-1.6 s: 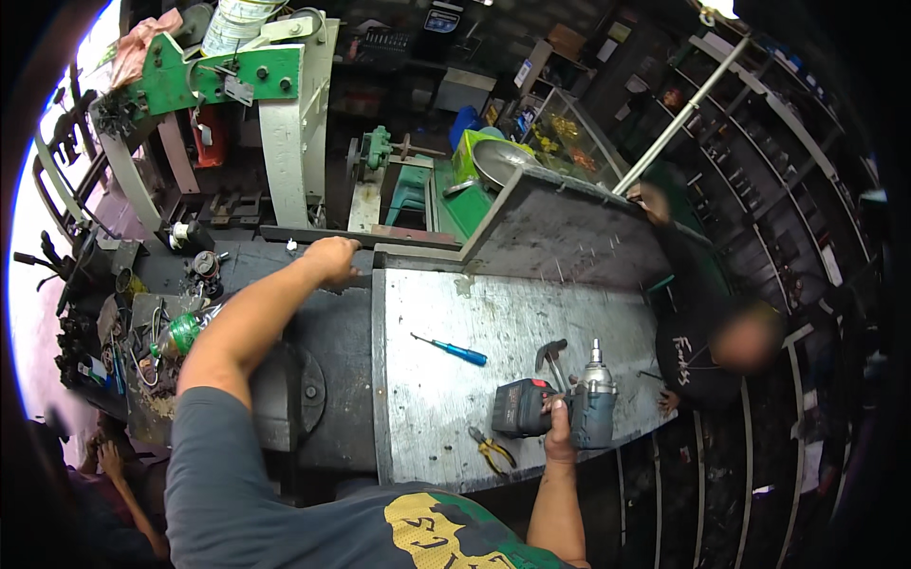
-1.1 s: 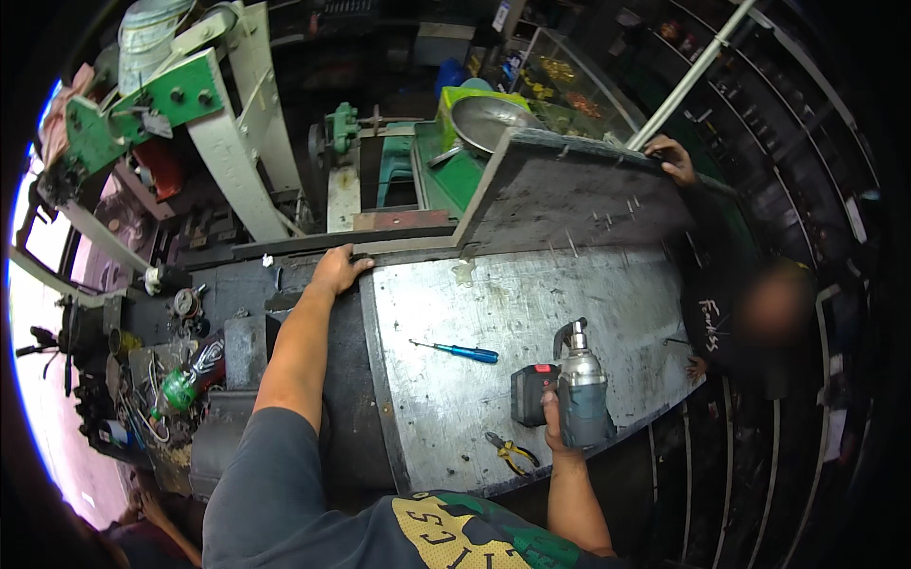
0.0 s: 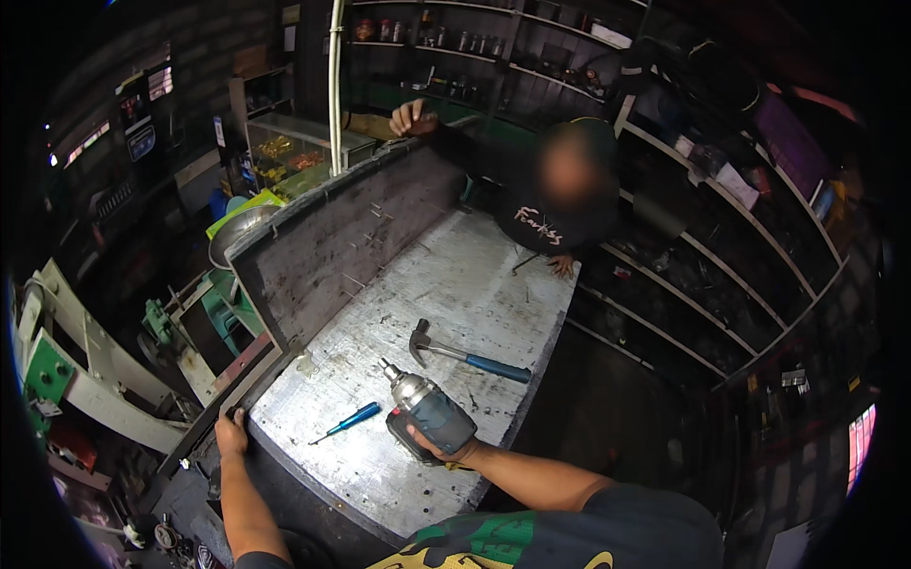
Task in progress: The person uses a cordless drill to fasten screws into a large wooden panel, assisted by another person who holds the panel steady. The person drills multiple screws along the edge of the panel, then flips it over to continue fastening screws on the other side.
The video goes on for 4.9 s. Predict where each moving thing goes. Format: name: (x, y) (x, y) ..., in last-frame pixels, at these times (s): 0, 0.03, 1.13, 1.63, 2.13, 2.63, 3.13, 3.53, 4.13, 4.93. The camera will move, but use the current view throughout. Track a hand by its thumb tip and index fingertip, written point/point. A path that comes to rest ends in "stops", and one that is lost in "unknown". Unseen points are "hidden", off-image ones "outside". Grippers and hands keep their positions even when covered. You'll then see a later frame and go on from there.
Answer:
cordless impact drill: (431, 420) (432, 419) (432, 409) (441, 407) (442, 405) (426, 399) (593, 337) (611, 303) (591, 295) (567, 276)
left hand: (241, 408)/(231, 405) (240, 408)/(230, 405) (243, 404)/(230, 401) (247, 403)/(231, 402) (245, 407)/(228, 410) (234, 389)/(228, 383) (530, 291)/(515, 281) (571, 250)/(555, 246) (554, 252)/(541, 251) (531, 230)/(539, 240)
right hand: (424, 410)/(401, 392) (424, 410)/(400, 392) (413, 423)/(404, 403) (423, 421)/(421, 412) (424, 416)/(423, 412) (407, 416)/(403, 405) (586, 354)/(575, 325) (612, 312)/(592, 305) (588, 305)/(574, 289) (565, 264)/(559, 272)

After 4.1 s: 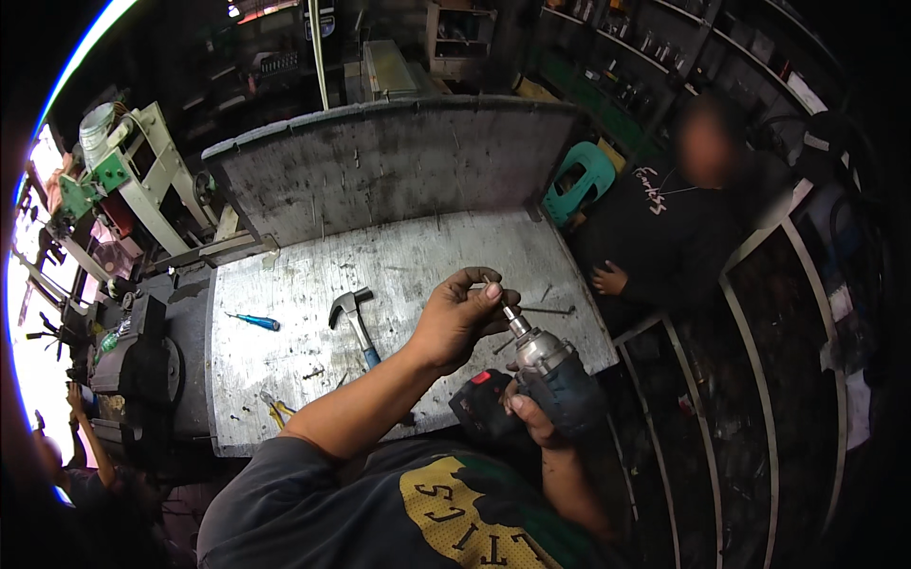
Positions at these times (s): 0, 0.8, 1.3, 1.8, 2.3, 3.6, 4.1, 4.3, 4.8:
cordless impact drill: (538, 390) (559, 345) (545, 332) (545, 311) (549, 308) (486, 327) (484, 321) (479, 327) (474, 333)
left hand: (497, 287)/(498, 279) (553, 257)/(556, 277) (531, 256)/(540, 271) (515, 244)/(526, 255) (524, 232)/(534, 244) (413, 248)/(429, 259) (412, 248)/(429, 261) (407, 253)/(424, 264) (400, 256)/(414, 267)
right hand: (516, 398)/(521, 363) (567, 328)/(554, 333) (555, 311)/(544, 319) (545, 293)/(536, 295) (552, 289)/(544, 295) (542, 196)/(541, 188) (533, 203)/(545, 193) (523, 211)/(532, 198) (526, 215)/(538, 201)

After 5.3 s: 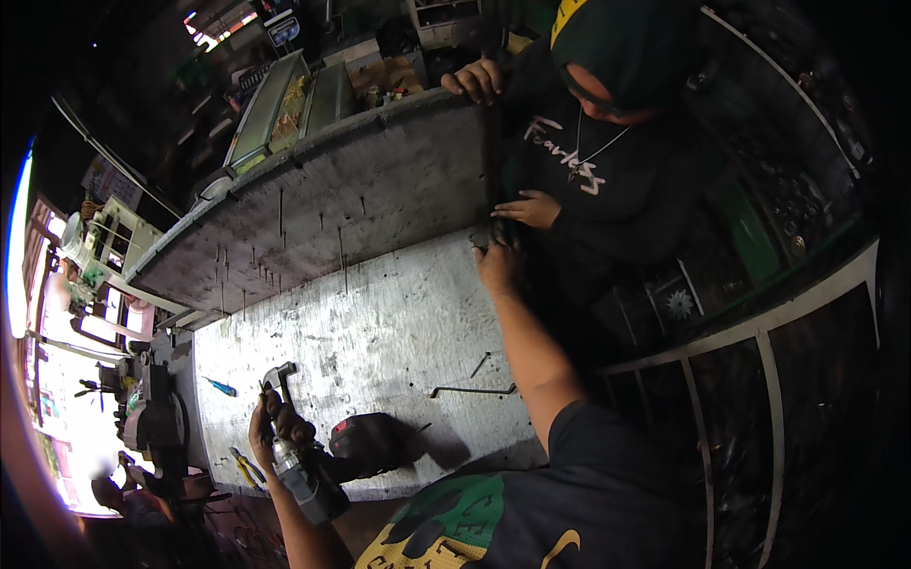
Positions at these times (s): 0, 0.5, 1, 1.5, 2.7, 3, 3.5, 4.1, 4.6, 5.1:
cordless impact drill: (325, 465) (325, 457) (448, 342) (459, 293) stops
left hand: (253, 396)/(267, 407) (260, 380)/(275, 393) (440, 246)/(458, 262) (478, 227)/(478, 242) (476, 221)/(482, 233) (475, 217)/(482, 229) (476, 213)/(484, 224) (474, 214)/(479, 224) (474, 226)/(473, 237) (473, 219)/(472, 230)
right hand: (475, 250)/(491, 228) (381, 457)/(356, 394) (436, 331)/(432, 335) (460, 277)/(455, 270) (465, 272)/(463, 269) (462, 271)/(461, 268) (464, 271)/(464, 269) (464, 272)/(457, 275) stops

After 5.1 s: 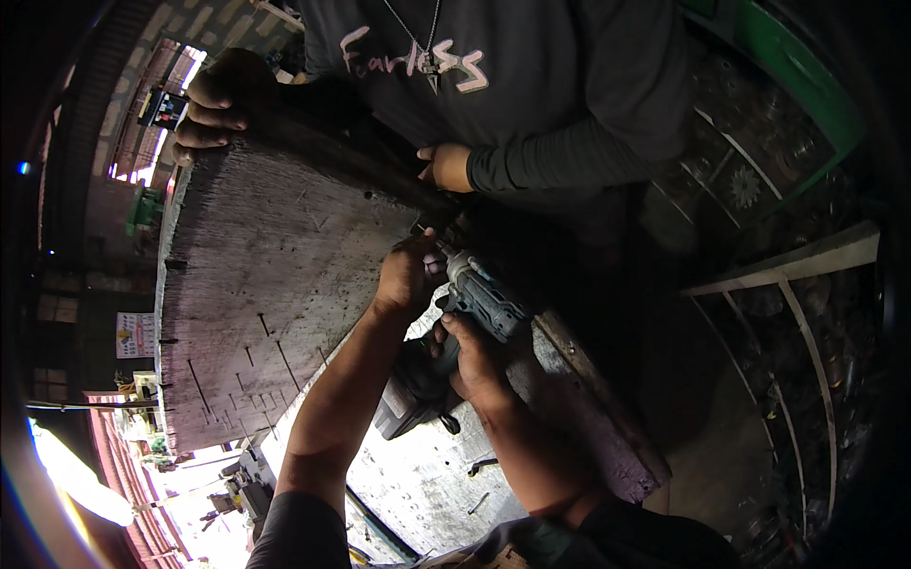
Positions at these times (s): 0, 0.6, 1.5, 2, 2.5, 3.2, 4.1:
left hand: (427, 229)/(432, 245) (428, 231)/(441, 238) (434, 219)/(448, 230) (437, 222)/(448, 232) (445, 234)/(456, 249) stops

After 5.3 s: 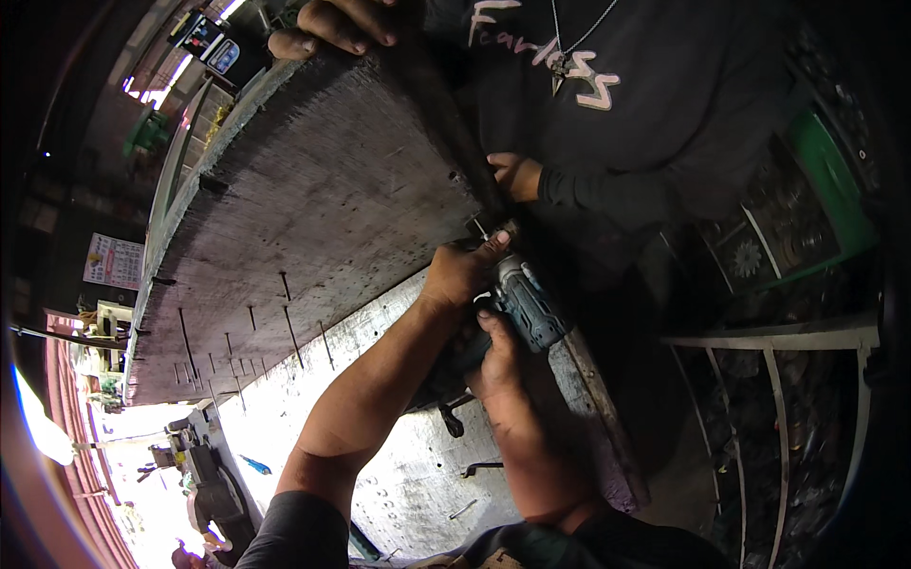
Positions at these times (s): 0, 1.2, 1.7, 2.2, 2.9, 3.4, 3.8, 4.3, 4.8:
cordless impact drill: (498, 330) (474, 333) stops
left hand: (504, 231)/(503, 251) (293, 182)/(219, 173) (296, 184)/(220, 176) (298, 190)/(221, 182) (302, 192)/(227, 167) (300, 190)/(227, 169) (300, 189)/(227, 168) (298, 191)/(227, 164) (297, 189)/(231, 159)

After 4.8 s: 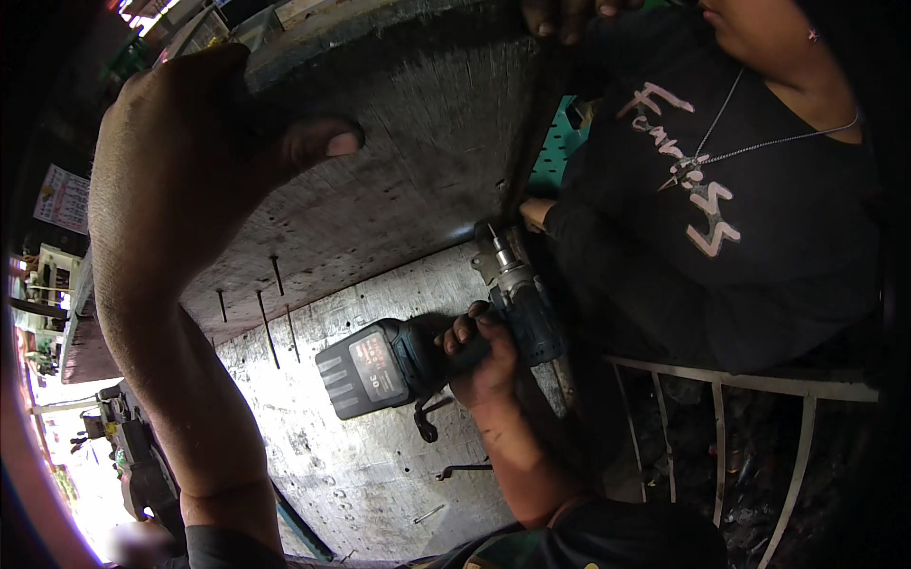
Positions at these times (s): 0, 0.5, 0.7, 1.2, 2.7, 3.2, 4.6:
cordless impact drill: (465, 349) (462, 346) (461, 346) (462, 345) (454, 334) (460, 371) (357, 487)
left hand: (338, 156)/(246, 94) (344, 159)/(241, 94) (340, 159)/(245, 85) (339, 150)/(243, 79) (348, 160)/(248, 74) (355, 132)/(249, 91) (279, 159)/(232, 113)
right hand: (485, 319)/(475, 314) (485, 318)/(472, 311) (484, 318)/(471, 312) (484, 318)/(471, 312) (475, 302)/(465, 297) (484, 351)/(471, 320) (485, 272)/(503, 242)

